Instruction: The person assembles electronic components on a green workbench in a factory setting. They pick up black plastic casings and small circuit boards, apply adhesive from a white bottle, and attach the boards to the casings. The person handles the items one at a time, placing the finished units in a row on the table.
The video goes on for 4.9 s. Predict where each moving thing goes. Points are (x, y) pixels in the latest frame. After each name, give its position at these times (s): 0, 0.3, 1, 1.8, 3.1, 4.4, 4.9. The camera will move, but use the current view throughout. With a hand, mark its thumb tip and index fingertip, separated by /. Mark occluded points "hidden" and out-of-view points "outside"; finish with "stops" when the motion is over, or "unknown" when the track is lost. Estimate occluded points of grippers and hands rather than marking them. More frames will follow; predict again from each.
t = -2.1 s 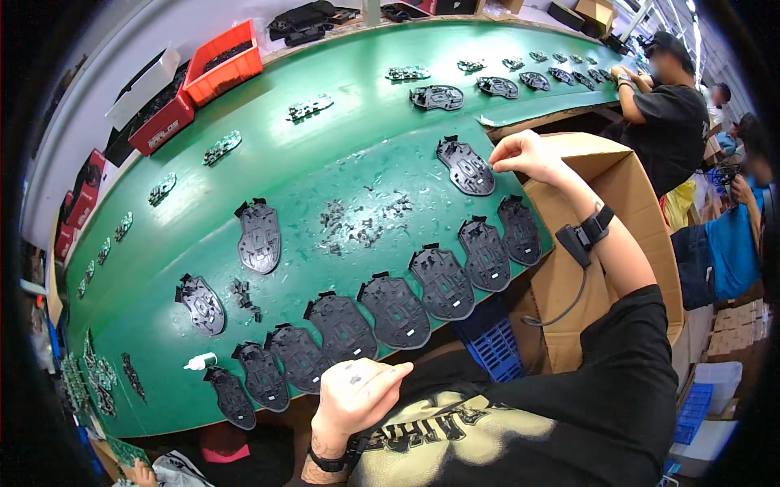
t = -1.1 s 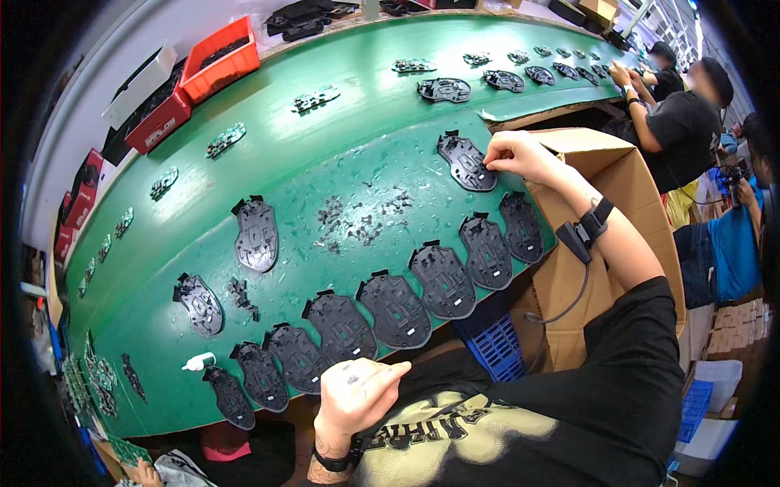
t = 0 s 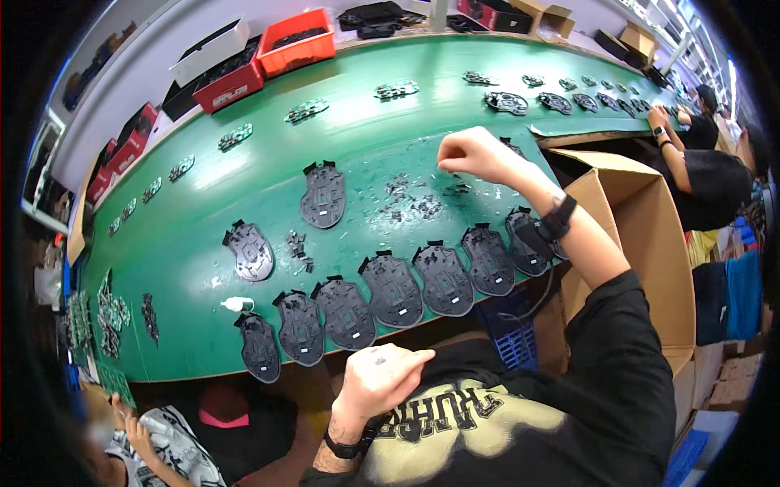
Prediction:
small black plastic clip: (439, 167) (573, 219) (569, 237) (566, 239) (568, 242) hidden hidden
small black plastic clip: hidden hidden hidden hidden hidden (450, 202) (546, 246)
left hand: (418, 366)/(428, 352) (492, 348)/(506, 332) (553, 292)/(561, 257) (552, 291)/(562, 255) (558, 280)/(564, 254) (492, 341)/(507, 320) (412, 220)/(415, 197)
right hand: (445, 167)/(444, 161) (577, 221)/(575, 216) (574, 243)/(571, 236) (570, 240)/(574, 235) (582, 256)/(574, 241) (460, 203)/(458, 198) (552, 250)/(549, 243)

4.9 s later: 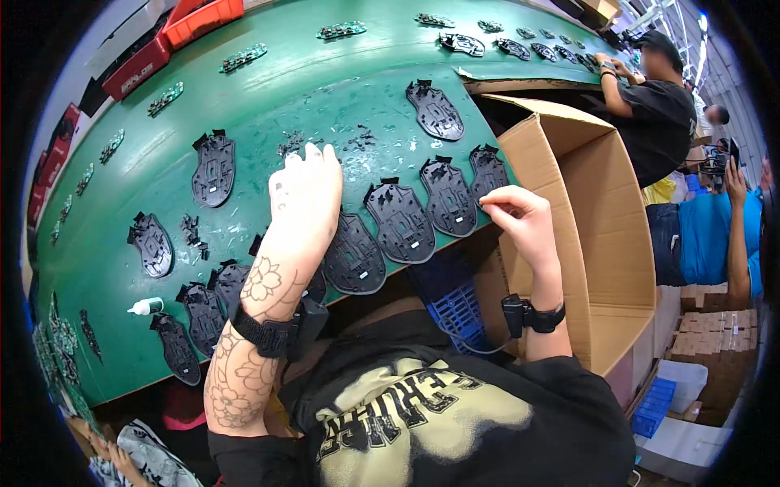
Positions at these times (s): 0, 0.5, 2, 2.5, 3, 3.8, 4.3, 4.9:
small black plastic clip: hidden hidden (397, 272) (407, 291) (436, 295) (430, 227) (425, 230) hidden
left hand: (314, 182)/(317, 156) (324, 173)/(324, 173) (374, 279)/(368, 259) (388, 296)/(383, 280) (429, 301)/(431, 290) (452, 316)/(425, 245) (450, 316)/(426, 244) (397, 291)/(405, 254)
right hand: (487, 207)/(483, 200) (477, 214)/(477, 206) (474, 208)/(483, 199) (473, 199)/(474, 189) (450, 305)/(442, 294) (442, 230)/(436, 221) (436, 232)/(437, 226) (438, 297)/(424, 273)

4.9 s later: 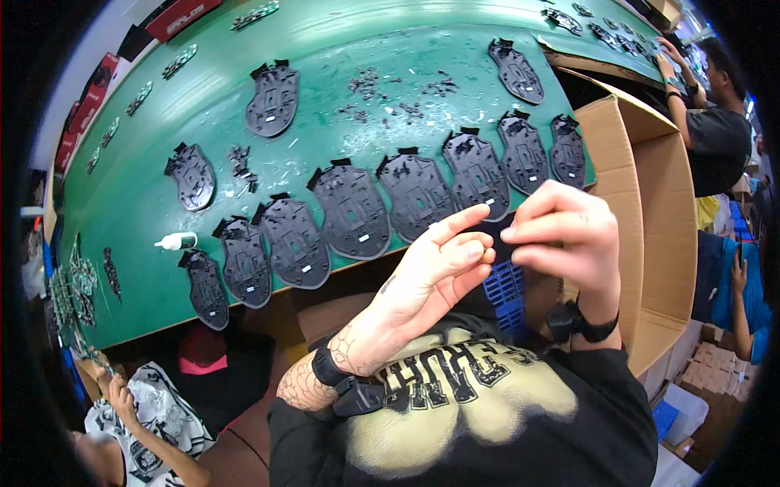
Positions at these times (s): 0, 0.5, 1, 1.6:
small black plastic clip: hidden (477, 273) (459, 207) (449, 201)
left hand: (470, 246)/(478, 210) (471, 276)/(457, 224) (445, 242)/(464, 265) (436, 229)/(473, 263)
right hand: (512, 260)/(506, 230) (479, 291)/(477, 269) (470, 211)/(466, 201) (461, 206)/(456, 195)

